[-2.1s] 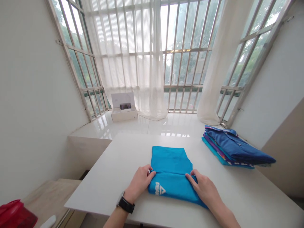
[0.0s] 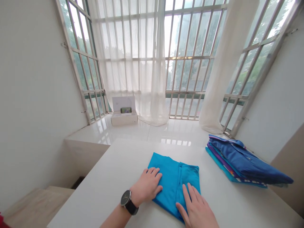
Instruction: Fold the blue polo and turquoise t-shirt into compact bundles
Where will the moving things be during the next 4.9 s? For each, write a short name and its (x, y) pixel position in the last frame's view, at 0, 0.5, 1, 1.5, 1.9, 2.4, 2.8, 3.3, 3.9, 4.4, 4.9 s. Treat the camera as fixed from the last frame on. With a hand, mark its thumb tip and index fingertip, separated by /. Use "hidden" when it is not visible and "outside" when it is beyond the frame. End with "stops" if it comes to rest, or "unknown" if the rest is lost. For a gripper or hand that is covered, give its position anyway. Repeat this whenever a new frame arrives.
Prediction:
turquoise t-shirt: (173, 181) (168, 181) (174, 183) (174, 182) (176, 181) (175, 165) stops
left hand: (165, 187)/(165, 177) (182, 226)/(177, 201) (163, 216)/(168, 205) (159, 196)/(162, 200) (169, 203)/(167, 197) (163, 179)/(167, 177) (160, 181)/(167, 178) (162, 182)/(166, 179) (163, 171)/(160, 174) stops
right hand: (178, 200)/(182, 184) (186, 174)/(178, 161) (187, 227)/(179, 203) (177, 214)/(174, 194) (197, 207)/(186, 197) (191, 182)/(184, 176) (193, 185)/(186, 180) (197, 186)/(189, 182) (193, 179)/(192, 179) (194, 177)/(192, 178) (194, 175)/(193, 179)

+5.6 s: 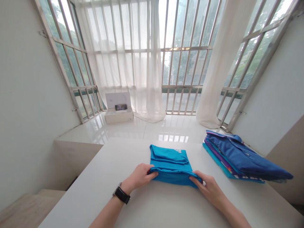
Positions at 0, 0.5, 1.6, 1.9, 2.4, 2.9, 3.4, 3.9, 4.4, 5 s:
turquoise t-shirt: (171, 165) (172, 165) (170, 168) (169, 168) (171, 168) (171, 168) (166, 177) (172, 182) (168, 182) (168, 182)
left hand: (157, 173)/(152, 178) (157, 173)/(153, 178) (155, 165)/(150, 172) (154, 165)/(150, 173) (153, 176)/(154, 164) (153, 172)/(157, 172) (161, 173)/(160, 172) (165, 190)/(168, 172) (153, 170)/(146, 176) (159, 185)/(157, 180)
right hand: (190, 177)/(190, 181) (190, 176)/(191, 180) (188, 171)/(194, 179) (189, 172)/(197, 180) (188, 171)/(193, 177) (189, 172)/(190, 175) (166, 212)/(168, 217) (178, 172)/(175, 163) (177, 179)/(184, 179) (176, 184)/(181, 184)

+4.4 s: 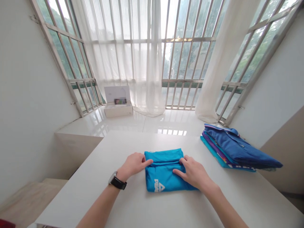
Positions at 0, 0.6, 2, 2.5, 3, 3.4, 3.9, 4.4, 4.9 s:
turquoise t-shirt: (166, 170) (166, 171) (167, 172) (167, 172) (168, 172) (168, 172) (172, 171) stops
left hand: (152, 159)/(145, 165) (158, 173)/(155, 168) (159, 168)/(158, 173) (159, 170)/(161, 167) (162, 167)/(161, 172) (158, 167)/(158, 171) (160, 166)/(160, 168) (161, 167)/(161, 170) (159, 166)/(157, 172)
right hand: (174, 168)/(181, 168) (173, 172)/(178, 172) (175, 169)/(179, 172) (176, 169)/(181, 171) (175, 168)/(174, 172) (177, 167)/(179, 171) (186, 170)/(188, 173) (187, 169)/(190, 174) (186, 170)/(190, 177)

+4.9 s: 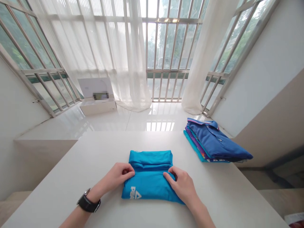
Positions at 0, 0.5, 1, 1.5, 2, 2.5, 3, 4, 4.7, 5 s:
turquoise t-shirt: (151, 176) (151, 177) (156, 178) (149, 177) (152, 180) (148, 180) (147, 181) (151, 184) stops
left hand: (136, 173)/(134, 178) (136, 176)/(133, 181) (148, 182)/(152, 172) (152, 194)/(154, 169) (151, 206)/(154, 173) (136, 165)/(136, 153) (138, 164)/(139, 155) (139, 164)/(140, 162) (135, 180)/(135, 173) (132, 181)/(134, 176)
right hand: (165, 171)/(169, 177) (166, 175)/(170, 180) (165, 177)/(171, 177) (153, 174)/(156, 160) (152, 180)/(161, 163) (151, 183)/(158, 165) (150, 183)/(158, 165) (168, 167)/(161, 163) (178, 176)/(169, 176) (185, 179)/(177, 180)

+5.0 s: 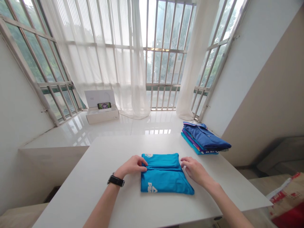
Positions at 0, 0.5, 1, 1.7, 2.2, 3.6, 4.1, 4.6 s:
left hand: (147, 169)/(148, 167) (146, 161)/(144, 163) (144, 165)/(146, 166) (144, 167)/(145, 170) (150, 168)/(145, 171) (145, 171)/(150, 171) (148, 172)/(149, 173) (148, 171)/(150, 172)
right hand: (188, 166)/(181, 168) (165, 165)/(167, 156) stops

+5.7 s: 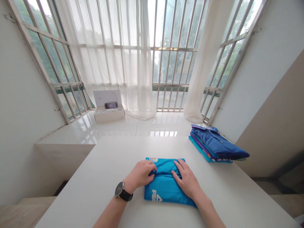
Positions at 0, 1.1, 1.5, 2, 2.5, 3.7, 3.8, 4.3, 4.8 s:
turquoise t-shirt: (166, 181) (167, 180) (167, 180) (167, 180) (173, 181) (172, 181) (171, 182) (169, 181) (168, 180)
left hand: (153, 174)/(156, 174) (148, 172)/(152, 174) (149, 172)/(153, 174) (150, 175)/(151, 176) (174, 179)/(174, 166) (174, 179)/(173, 166) (174, 179)/(174, 166) (173, 178)/(174, 165) (167, 184)/(163, 167)
right hand: (173, 171)/(174, 162) (178, 169)/(176, 172) (178, 171)/(177, 174) (179, 171)/(178, 174) (190, 172)/(189, 173) (185, 173)/(180, 175) (186, 175)/(181, 177) (169, 176)/(169, 163) (172, 175)/(175, 163)

